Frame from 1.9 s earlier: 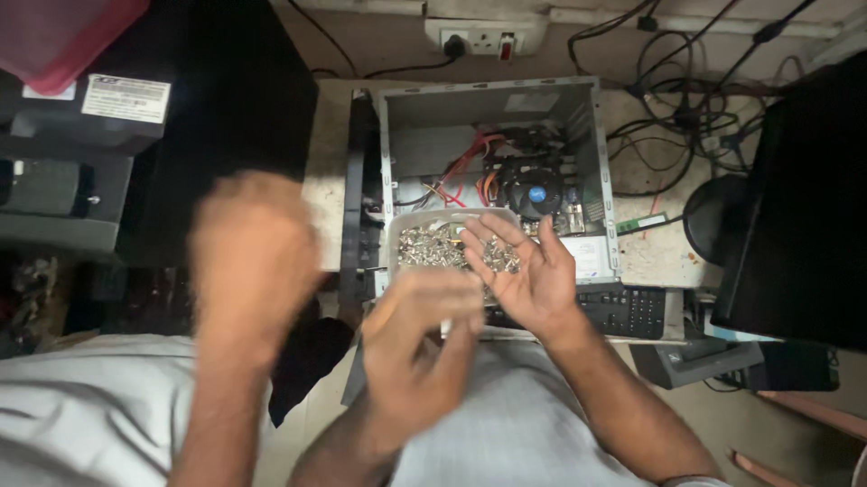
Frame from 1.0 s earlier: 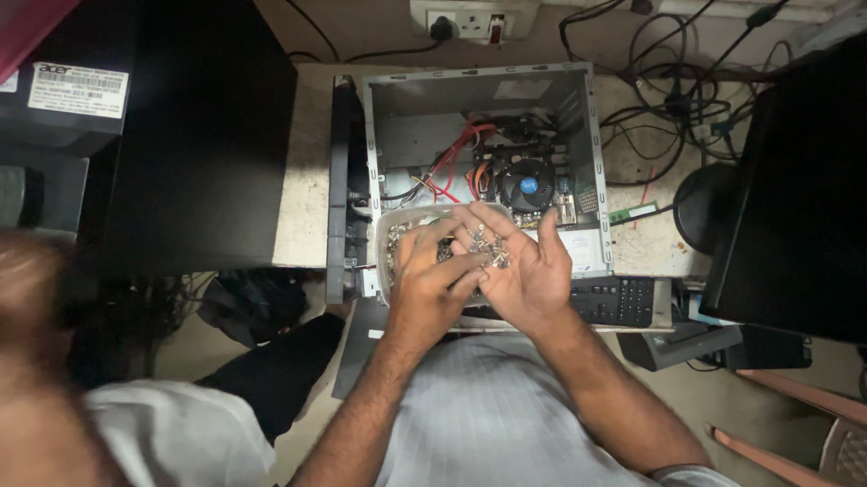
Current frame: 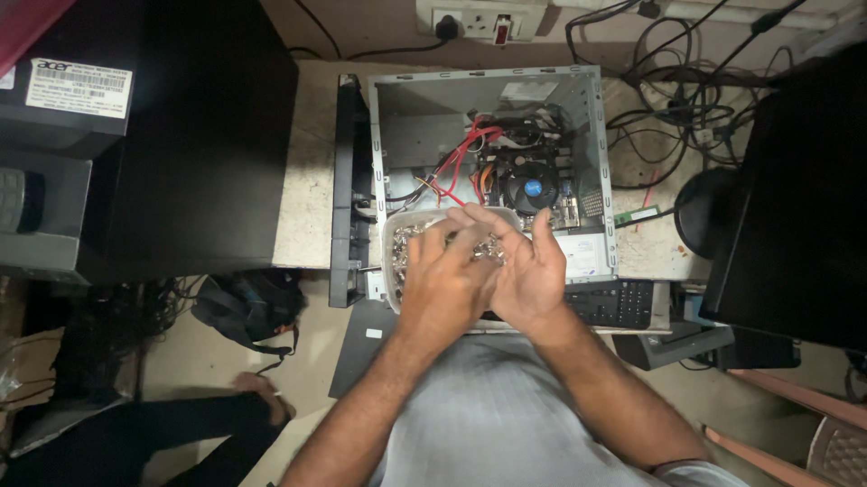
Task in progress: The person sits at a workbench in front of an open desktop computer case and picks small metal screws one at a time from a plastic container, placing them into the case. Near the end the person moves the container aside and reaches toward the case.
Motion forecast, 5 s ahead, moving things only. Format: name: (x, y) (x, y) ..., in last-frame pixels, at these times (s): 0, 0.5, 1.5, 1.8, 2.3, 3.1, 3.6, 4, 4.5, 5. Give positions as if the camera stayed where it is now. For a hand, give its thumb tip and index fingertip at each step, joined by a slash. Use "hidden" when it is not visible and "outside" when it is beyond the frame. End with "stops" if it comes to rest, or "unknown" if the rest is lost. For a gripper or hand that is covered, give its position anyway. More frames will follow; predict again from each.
left hand: (495, 276)/(490, 267) (491, 274)/(490, 266) (498, 268)/(506, 261) (476, 254)/(482, 252) (491, 257)/(498, 251) (495, 278)/(503, 261) (488, 276)/(498, 262) (492, 262)/(501, 248) (499, 263)/(498, 253) (473, 251)/(477, 248)

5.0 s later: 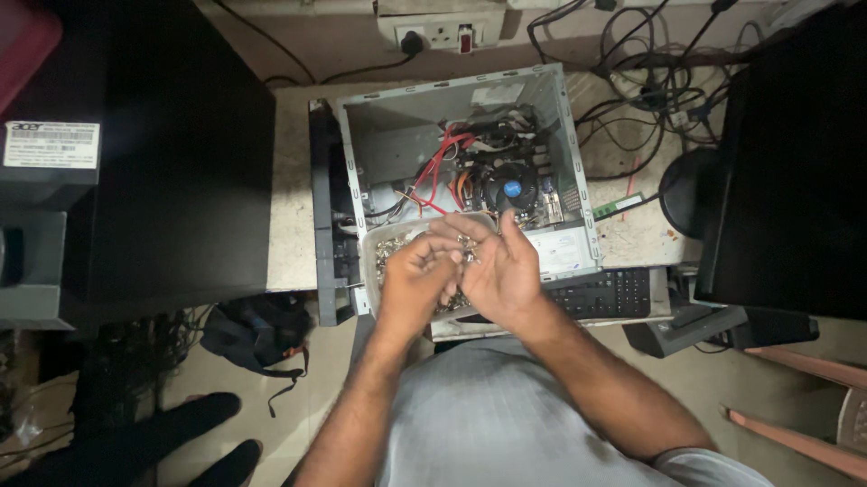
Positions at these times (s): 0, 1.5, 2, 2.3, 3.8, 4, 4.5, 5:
left hand: (457, 256)/(461, 252) (53, 247)/(61, 234) (296, 268)/(303, 250) (368, 248)/(369, 213) (375, 243)/(366, 228) (363, 248)/(359, 233) (356, 245)/(351, 234) (367, 246)/(358, 232)
right hand: (515, 212)/(448, 219) (488, 211)/(447, 214) (433, 266)/(420, 241) (414, 283)/(389, 259) (447, 263)/(443, 265) (448, 271)/(437, 269) (383, 267)/(379, 256) (434, 250)/(426, 254)

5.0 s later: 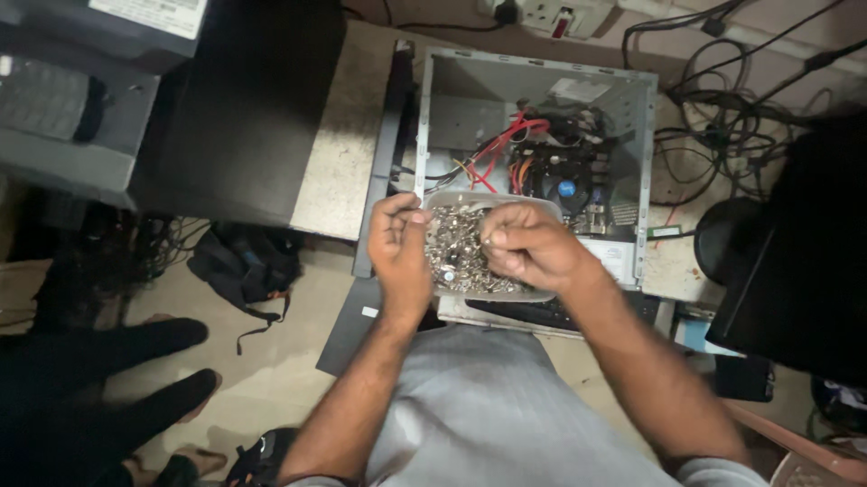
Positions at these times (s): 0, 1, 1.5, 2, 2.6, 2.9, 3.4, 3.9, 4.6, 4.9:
left hand: (418, 211)/(413, 195) (502, 260)/(497, 237) (420, 220)/(425, 195) (429, 220)/(432, 200) (443, 224)/(441, 205) (437, 222)/(437, 205) stops
right hand: (492, 234)/(481, 236) (537, 227)/(531, 219) (465, 282)/(437, 272) (472, 255)/(468, 236) (487, 265)/(469, 262) (529, 266)/(498, 261) (491, 268)/(479, 268) (473, 262)/(466, 257) (472, 251)/(455, 247) (508, 250)/(488, 240)

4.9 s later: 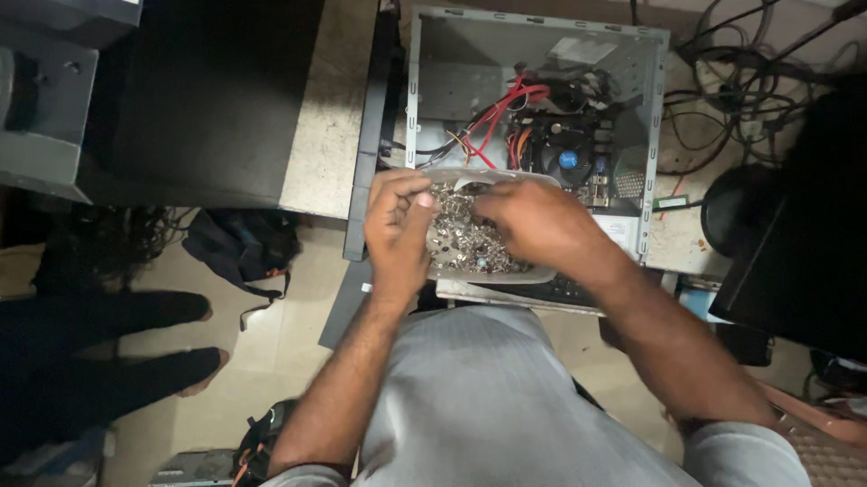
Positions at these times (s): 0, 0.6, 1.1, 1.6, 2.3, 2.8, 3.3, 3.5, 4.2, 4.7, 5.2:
white paper scrap: hidden hidden hidden (482, 194) (482, 194) (482, 194) (482, 194) (482, 194) (510, 222) hidden hidden
left hand: (427, 197)/(429, 185) (426, 193)/(429, 183) (431, 199)/(432, 188) (430, 195)/(430, 184) (430, 196)/(431, 185) (440, 204)/(441, 188) (445, 204)/(447, 185) (440, 203)/(441, 187) (445, 205)/(446, 180) (323, 180)/(314, 160) (362, 161)/(331, 136)
right hand: (505, 226)/(484, 217) (455, 223)/(457, 208) (502, 209)/(489, 195) (501, 233)/(481, 224) (498, 229)/(502, 224) (533, 232)/(530, 240) (506, 245)/(505, 238) (503, 237)/(490, 225) (521, 216)/(532, 213) (544, 200)/(530, 178) (521, 228)/(510, 208)

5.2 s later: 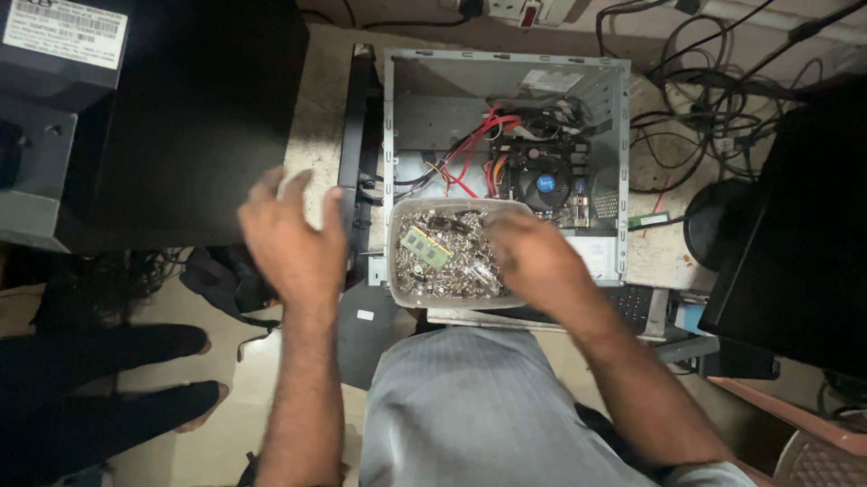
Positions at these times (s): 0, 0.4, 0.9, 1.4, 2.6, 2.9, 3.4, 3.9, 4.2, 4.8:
small green memory module: (425, 248) (441, 260) (437, 268) (437, 268) hidden hidden hidden hidden hidden hidden
left hand: (340, 196)/(309, 175) (424, 210)/(415, 188) (419, 212)/(422, 198) (429, 209)/(426, 197) (450, 224)/(446, 203) (463, 250)/(468, 225) (464, 248)/(458, 245) (464, 266)/(493, 250) (447, 267)/(453, 263) (463, 244)/(474, 230)
right hand: (499, 254)/(487, 235) (471, 294)/(446, 277) (494, 290)/(472, 278) (499, 279)/(479, 271) (499, 230)/(491, 232) (494, 234)/(487, 237) (528, 219)/(519, 211) (526, 234)/(515, 226) (533, 230)/(522, 220) (537, 225)/(530, 213)

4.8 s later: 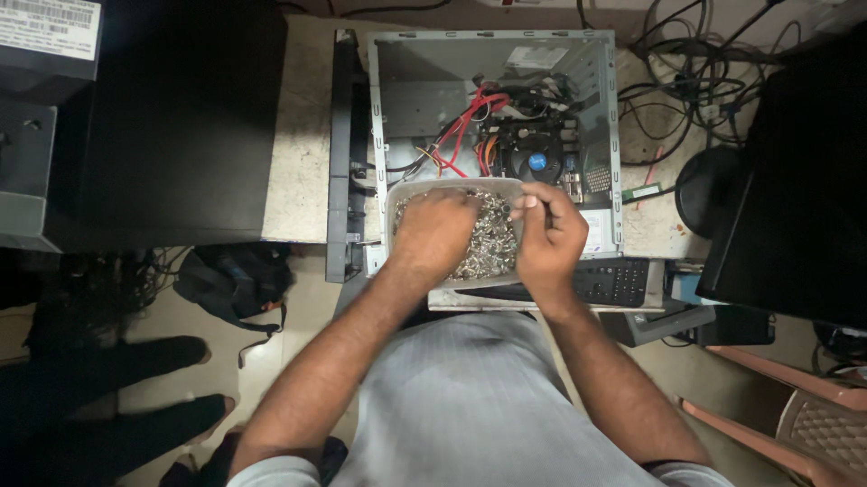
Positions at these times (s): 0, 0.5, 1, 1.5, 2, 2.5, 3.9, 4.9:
left hand: (459, 224)/(469, 211) (438, 220)/(449, 208) (447, 232)/(471, 214) (447, 227)/(471, 215) (458, 232)/(460, 226) (458, 216)/(459, 214) (458, 219)/(462, 210) (469, 222)/(473, 214)

